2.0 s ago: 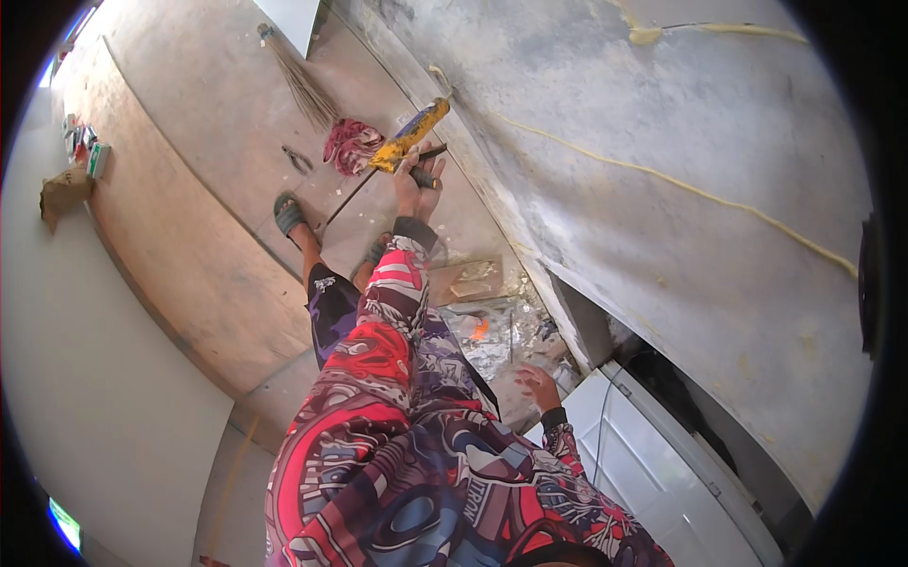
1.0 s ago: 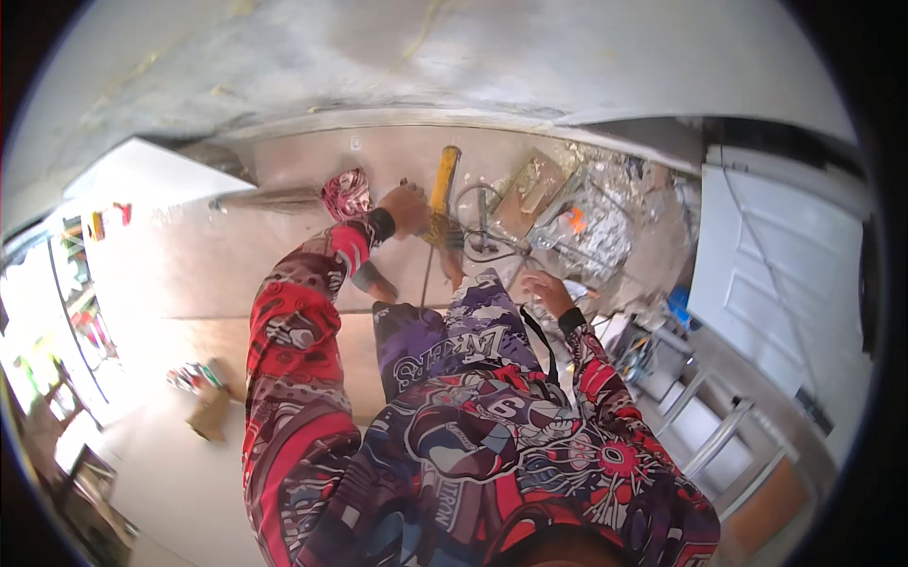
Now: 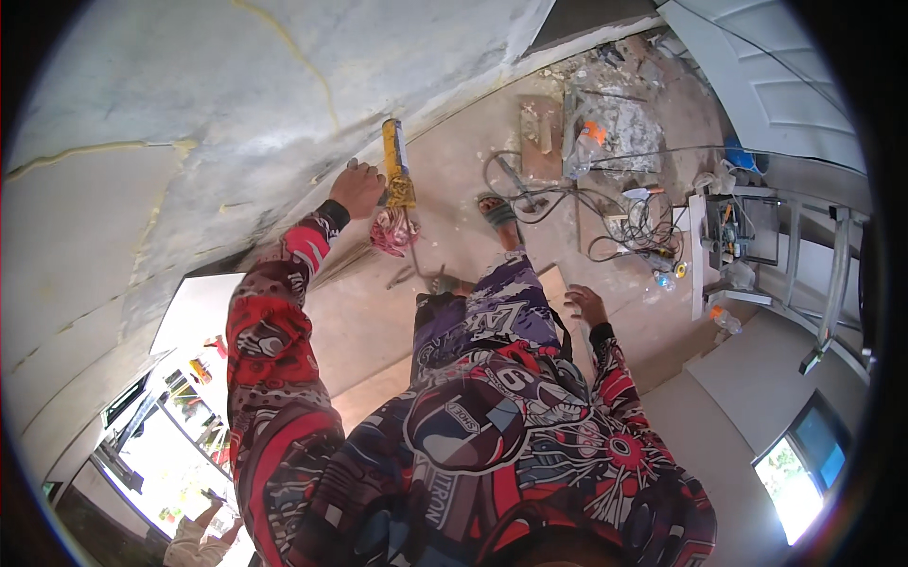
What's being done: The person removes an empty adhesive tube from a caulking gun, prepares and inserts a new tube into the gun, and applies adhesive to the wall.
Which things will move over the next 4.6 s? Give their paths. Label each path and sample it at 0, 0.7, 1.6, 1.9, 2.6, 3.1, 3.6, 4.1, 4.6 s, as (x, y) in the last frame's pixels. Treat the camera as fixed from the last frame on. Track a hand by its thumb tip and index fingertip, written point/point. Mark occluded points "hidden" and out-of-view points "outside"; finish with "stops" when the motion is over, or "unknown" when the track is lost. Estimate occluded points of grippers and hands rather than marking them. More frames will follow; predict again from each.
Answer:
yellow caulking gun with adhesive tube: (397, 176) (390, 186) (439, 126) (433, 131) (426, 158) (520, 86) (528, 80) (521, 79) (507, 93)
left hand: (367, 198)/(369, 190) (357, 221)/(366, 197) (394, 154)/(398, 146) (389, 161)/(400, 148) (399, 198)/(415, 175) (484, 97)/(494, 91) (497, 84)/(504, 78) (489, 85)/(501, 77) (486, 107)/(507, 92)
right hand: (572, 294)/(568, 287) (540, 267)/(539, 261) (437, 116)/(430, 113) (428, 121)/(420, 120) (420, 145)/(414, 150) (522, 82)/(513, 83) (528, 76)/(519, 77) (520, 77)/(509, 74) (503, 91)/(490, 93)

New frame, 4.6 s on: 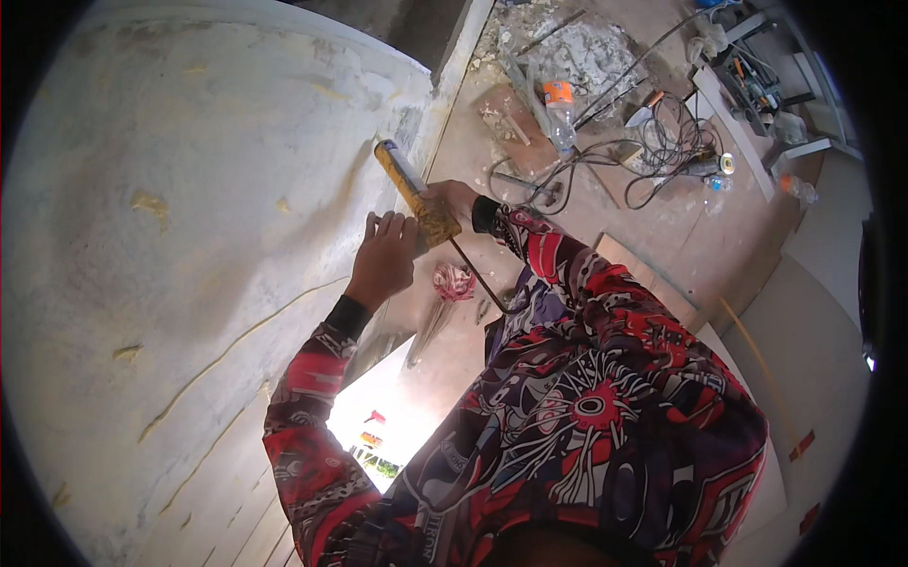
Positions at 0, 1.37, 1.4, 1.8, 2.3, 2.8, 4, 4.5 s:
yellow caulking gun with adhesive tube: (420, 203) (296, 217) (295, 218) (303, 233) (268, 278) (190, 279) (137, 390) (148, 447)
left hand: (405, 253)/(410, 224) (277, 288)/(275, 265) (277, 288)/(275, 265) (285, 310)/(281, 284) (279, 361)/(264, 333) (219, 355)/(192, 333) (230, 416)/(186, 400) (218, 489)/(179, 453)
right hand: (421, 191)/(415, 197) (291, 212)/(288, 198) (291, 211)/(287, 198) (298, 228)/(293, 219) (266, 277)/(263, 262) (172, 288)/(168, 250) (151, 406)/(110, 311) (167, 431)/(117, 396)

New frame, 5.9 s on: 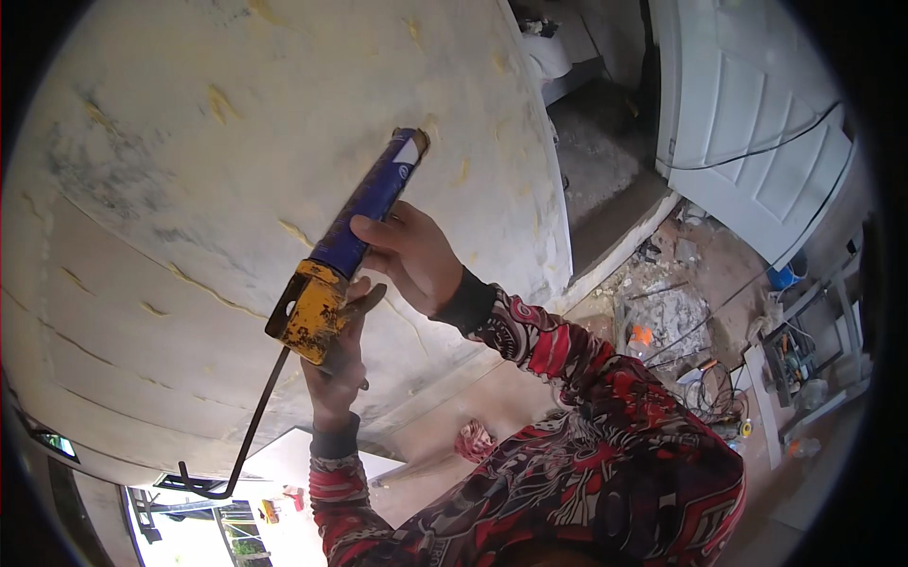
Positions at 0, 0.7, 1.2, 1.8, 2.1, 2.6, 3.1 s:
yellow caulking gun with adhesive tube: (336, 261) (255, 288) (135, 495) (114, 440) (157, 419) (178, 414) (202, 419)
left hand: (363, 357)/(329, 286) (307, 383)/(287, 336) (189, 543)/(161, 509) (129, 425)/(125, 418) (178, 394)/(168, 392) (198, 381)/(183, 375) (222, 410)/(209, 397)
right hand: (363, 218)/(357, 210) (299, 225)/(294, 233) (317, 459)/(308, 460) (382, 408)/(375, 414) (391, 407)/(387, 412) (393, 422)/(388, 427) (391, 428)/(386, 430)

